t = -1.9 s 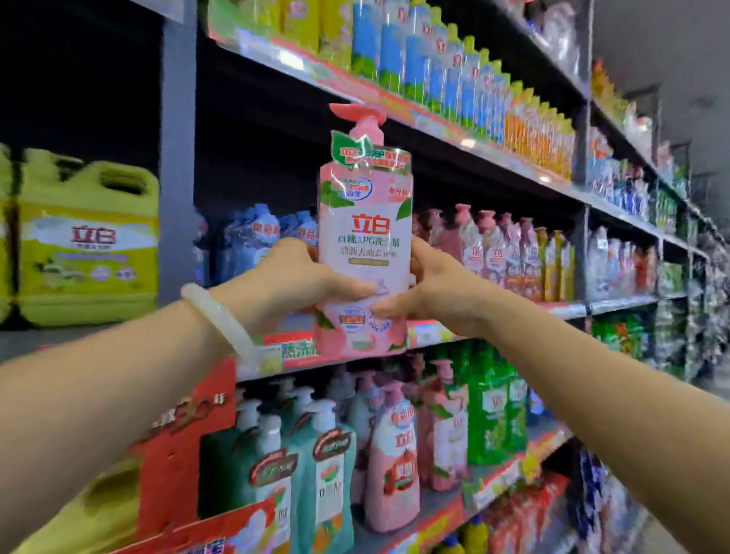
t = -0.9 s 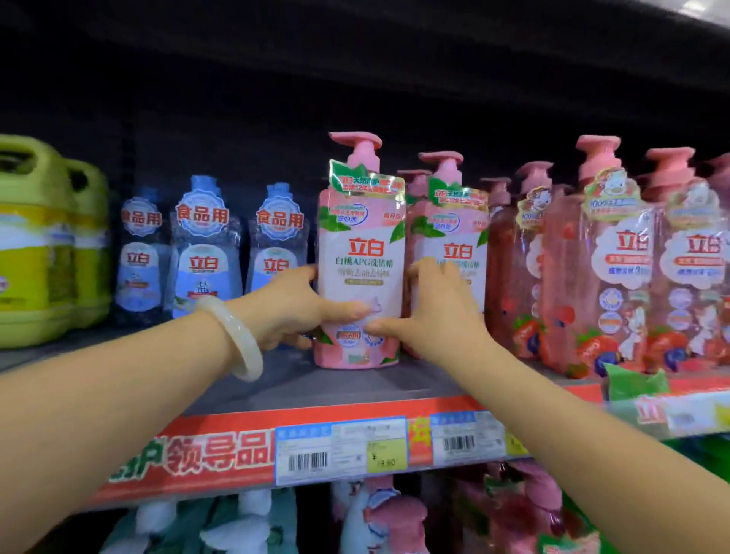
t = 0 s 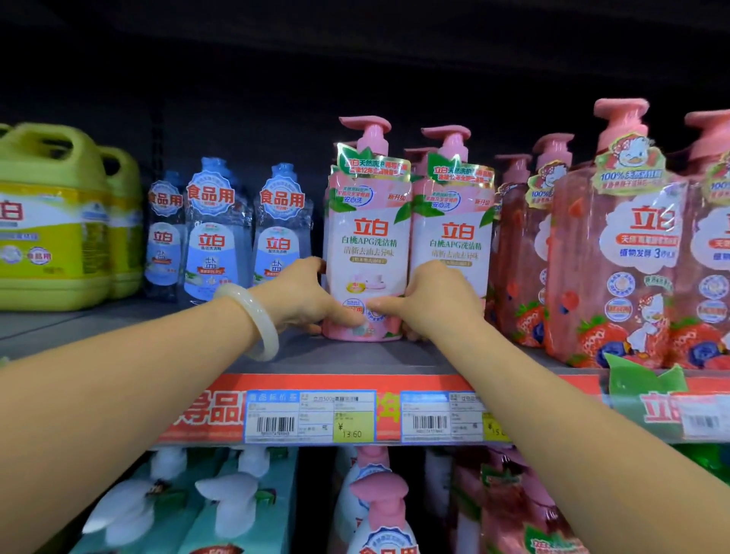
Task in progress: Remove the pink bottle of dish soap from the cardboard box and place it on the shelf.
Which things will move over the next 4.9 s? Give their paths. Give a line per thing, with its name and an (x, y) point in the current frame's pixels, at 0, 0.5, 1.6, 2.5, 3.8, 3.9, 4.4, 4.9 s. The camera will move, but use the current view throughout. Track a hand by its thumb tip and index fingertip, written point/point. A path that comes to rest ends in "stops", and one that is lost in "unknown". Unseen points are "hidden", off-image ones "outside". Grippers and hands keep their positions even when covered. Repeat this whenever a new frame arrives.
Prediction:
left hand: (365, 323)/(345, 282) (358, 317)/(330, 278) unknown

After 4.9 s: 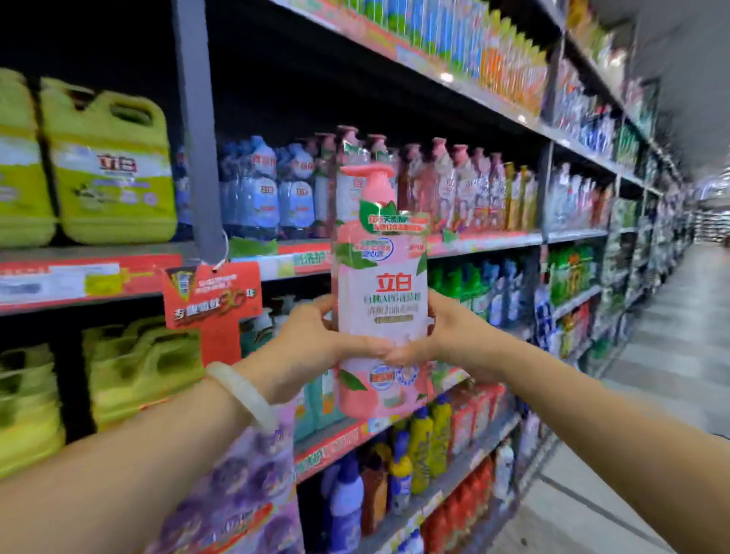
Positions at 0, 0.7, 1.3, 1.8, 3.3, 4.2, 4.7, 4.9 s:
pink pump bottle of dish soap: (382, 303) (388, 162) (400, 190) (404, 192) hidden hidden hidden hidden
left hand: (386, 356)/(377, 312) (394, 194)/(384, 177) (410, 210)/(392, 199) (412, 209)/(389, 200) outside unknown
right hand: (389, 363)/(378, 303) (393, 202)/(390, 172) (404, 220)/(401, 205) (407, 217)/(405, 202) outside/(23, 512) unknown

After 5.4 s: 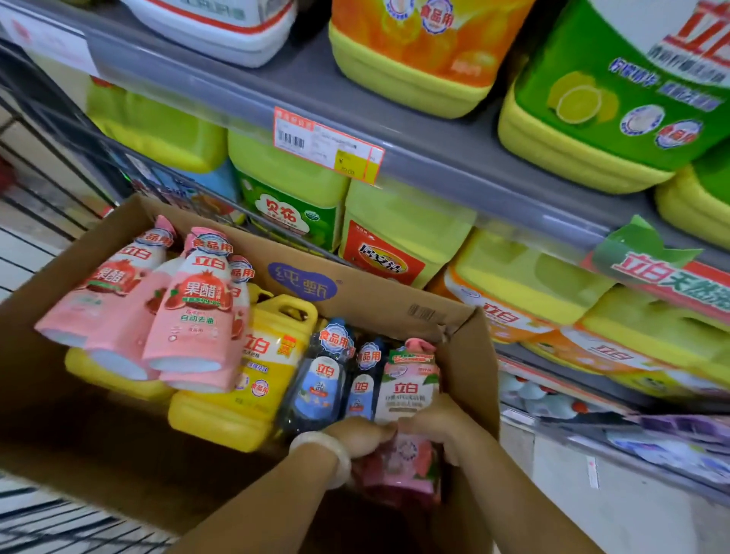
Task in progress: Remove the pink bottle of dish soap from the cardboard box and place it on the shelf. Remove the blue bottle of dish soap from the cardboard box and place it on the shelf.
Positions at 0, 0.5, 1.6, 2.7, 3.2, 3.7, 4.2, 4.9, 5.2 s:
pink pump bottle of dish soap: (405, 420) (440, 413) hidden hidden hidden hidden hidden hidden hidden
left hand: (393, 422)/(391, 428) (443, 463)/(428, 419) unknown
right hand: (389, 428)/(396, 406) (445, 456)/(453, 397) unknown

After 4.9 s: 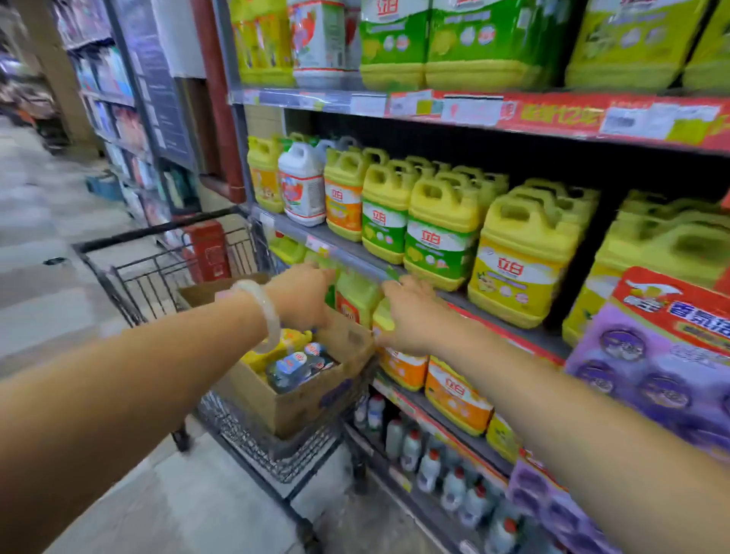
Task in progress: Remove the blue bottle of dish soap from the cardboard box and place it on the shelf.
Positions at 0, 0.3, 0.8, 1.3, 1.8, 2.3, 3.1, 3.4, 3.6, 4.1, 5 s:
blue bottle of dish soap: (292, 367) (292, 367) (292, 367) (292, 367) (298, 365) (303, 373) (292, 331) (305, 285) (323, 270) (509, 264) outside
blue bottle of dish soap: hidden hidden (329, 391) (329, 391) (330, 386) (330, 388) (317, 343) (339, 300) (370, 289) (670, 336) outside
left hand: (331, 319)/(328, 283) (262, 330)/(259, 291) (272, 321)/(268, 311) (288, 348)/(285, 341) (296, 367)/(290, 355) (303, 372)/(293, 362) (284, 336)/(297, 339) (294, 298)/(314, 294) (309, 288)/(339, 277) (470, 323)/(545, 279) outside
right hand: (367, 339)/(385, 288) (304, 333)/(319, 299) (297, 315)/(310, 300) (300, 359)/(313, 357) (303, 374)/(307, 384) (300, 379)/(311, 388) (304, 349)/(313, 346) (316, 307)/(344, 310) (345, 308)/(374, 296) (616, 366)/(678, 327) outside

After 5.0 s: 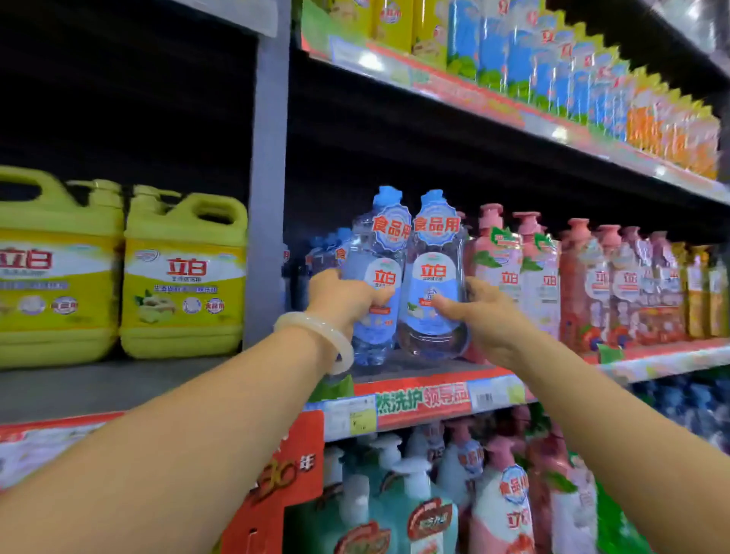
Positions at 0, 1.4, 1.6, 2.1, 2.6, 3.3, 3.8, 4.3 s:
blue bottle of dish soap: (375, 280) (355, 295) (353, 295) (352, 294) (352, 293) (358, 287) stops
blue bottle of dish soap: (433, 278) (406, 295) (406, 296) (404, 295) (404, 294) (409, 288) stops
left hand: (394, 291)/(373, 283) (370, 341)/(350, 333) (372, 337)/(335, 319) (370, 340)/(332, 318) (372, 340)/(342, 330) (227, 434)/(197, 388) unknown
right hand: (429, 302)/(430, 291) (412, 333)/(421, 311) (403, 331)/(423, 314) (393, 341)/(424, 310) (391, 338)/(429, 303) (258, 442)/(260, 379) unknown

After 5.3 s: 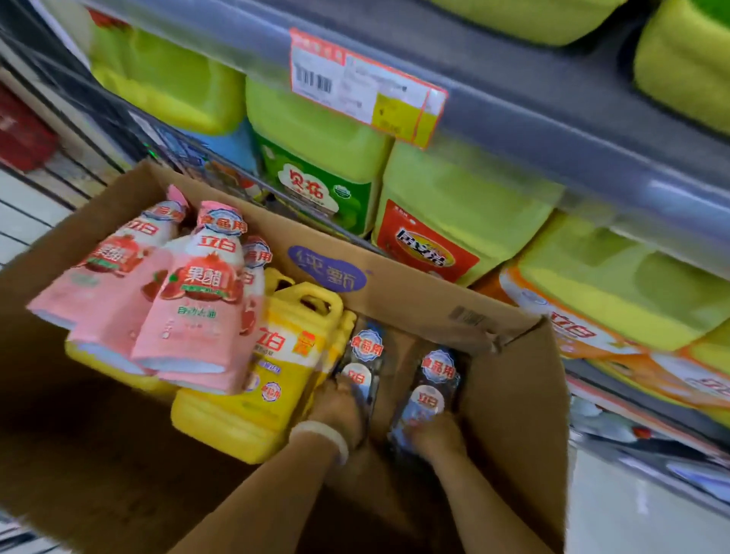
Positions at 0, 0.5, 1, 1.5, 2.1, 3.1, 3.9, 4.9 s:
blue bottle of dish soap: (357, 379) (373, 395) (362, 403) (660, 503) hidden hidden hidden hidden
blue bottle of dish soap: (425, 403) (416, 406) (413, 400) outside hidden hidden hidden hidden
left hand: (354, 395)/(333, 362) (377, 410)/(344, 379) (377, 425)/(362, 405) outside/(642, 504) unknown
right hand: (401, 416)/(428, 415) (381, 425)/(413, 417) (389, 437)/(424, 412) outside unknown

